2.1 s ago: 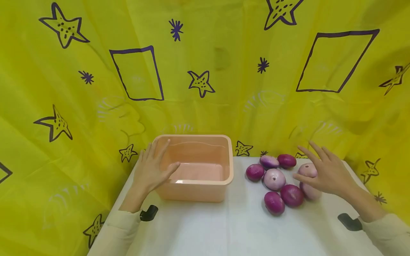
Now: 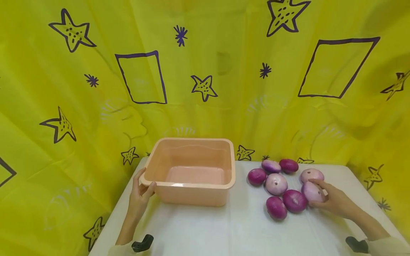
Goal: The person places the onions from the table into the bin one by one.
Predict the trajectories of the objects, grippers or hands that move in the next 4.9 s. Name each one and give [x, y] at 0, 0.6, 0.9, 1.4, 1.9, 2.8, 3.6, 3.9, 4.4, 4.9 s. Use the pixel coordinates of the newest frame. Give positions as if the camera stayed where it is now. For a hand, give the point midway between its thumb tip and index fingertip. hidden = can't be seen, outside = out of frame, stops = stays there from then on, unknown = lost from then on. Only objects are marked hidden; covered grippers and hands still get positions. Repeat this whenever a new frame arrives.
pale purple onion: [313, 192] [311, 173] [309, 157] [308, 140] [303, 137] [241, 131] [198, 140] [199, 143] [213, 182] [213, 182]
right hand: [315, 193] [313, 172] [311, 158] [310, 141] [304, 138] [241, 131] [199, 142] [200, 142] [206, 140] [228, 140]

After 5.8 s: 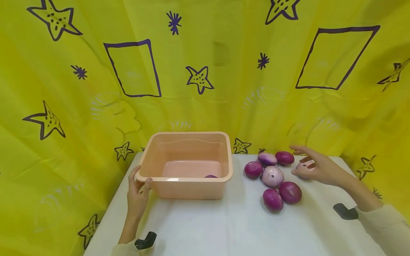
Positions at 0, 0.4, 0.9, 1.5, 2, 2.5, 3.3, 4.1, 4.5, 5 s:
dark purple onion: [290, 193] [290, 193] [291, 193] [292, 193] [295, 187] [301, 151] [290, 126] [217, 127] [195, 134] [192, 145]
right hand: [295, 161] [296, 178] [293, 193] [293, 194] [297, 188] [304, 153] [292, 126] [218, 127] [197, 134] [191, 139]

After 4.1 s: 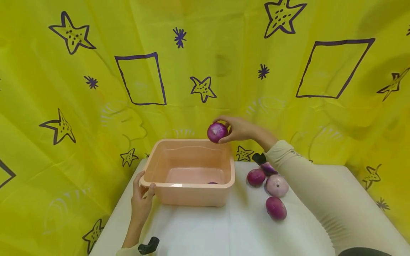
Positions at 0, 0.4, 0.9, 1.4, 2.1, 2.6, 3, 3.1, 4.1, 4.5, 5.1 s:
dark purple onion: [218, 132] [198, 139] [194, 149] [202, 175] stops
right hand: [220, 134] [200, 140] [194, 145] [197, 141] [245, 136] [285, 143] [301, 150] [303, 155] [313, 178] [313, 178] [312, 171]

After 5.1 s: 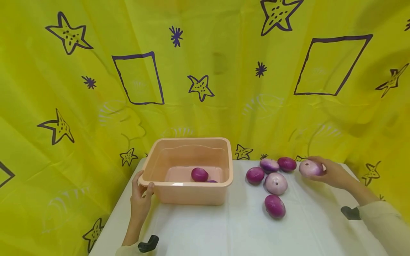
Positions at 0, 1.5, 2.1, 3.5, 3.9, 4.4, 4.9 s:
pale purple onion: [311, 169] [294, 125] [256, 122] [200, 138] [215, 172] stops
right hand: [311, 169] [296, 127] [257, 124] [199, 140] [197, 142] [198, 141] [220, 138]

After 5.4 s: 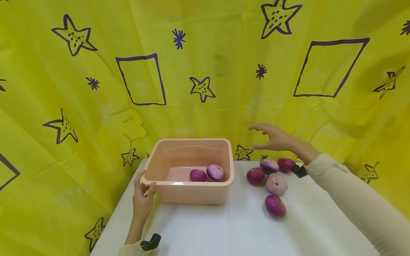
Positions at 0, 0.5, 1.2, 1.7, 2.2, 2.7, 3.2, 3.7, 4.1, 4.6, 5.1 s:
small dark purple onion: [286, 164] [286, 164] [286, 164] [287, 165] [287, 164] [288, 165] [291, 156] [296, 146] [299, 145] [297, 141] [261, 135]
right hand: [255, 139] [275, 144] [289, 163] [289, 167] [289, 166] [290, 166] [295, 157] [300, 147] [303, 146] [300, 141] [266, 136]

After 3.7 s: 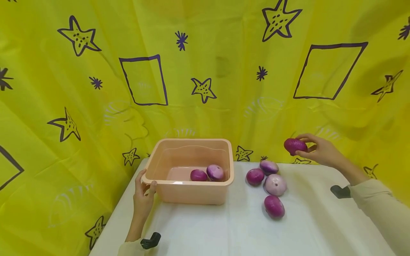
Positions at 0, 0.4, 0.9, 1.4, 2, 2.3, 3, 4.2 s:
small dark purple onion: [295, 146] [298, 145] [296, 141] [261, 135] [217, 137] [204, 138] [200, 164] [200, 164]
right hand: [300, 148] [302, 147] [300, 143] [266, 137] [220, 138] [206, 141] [199, 144] [238, 142]

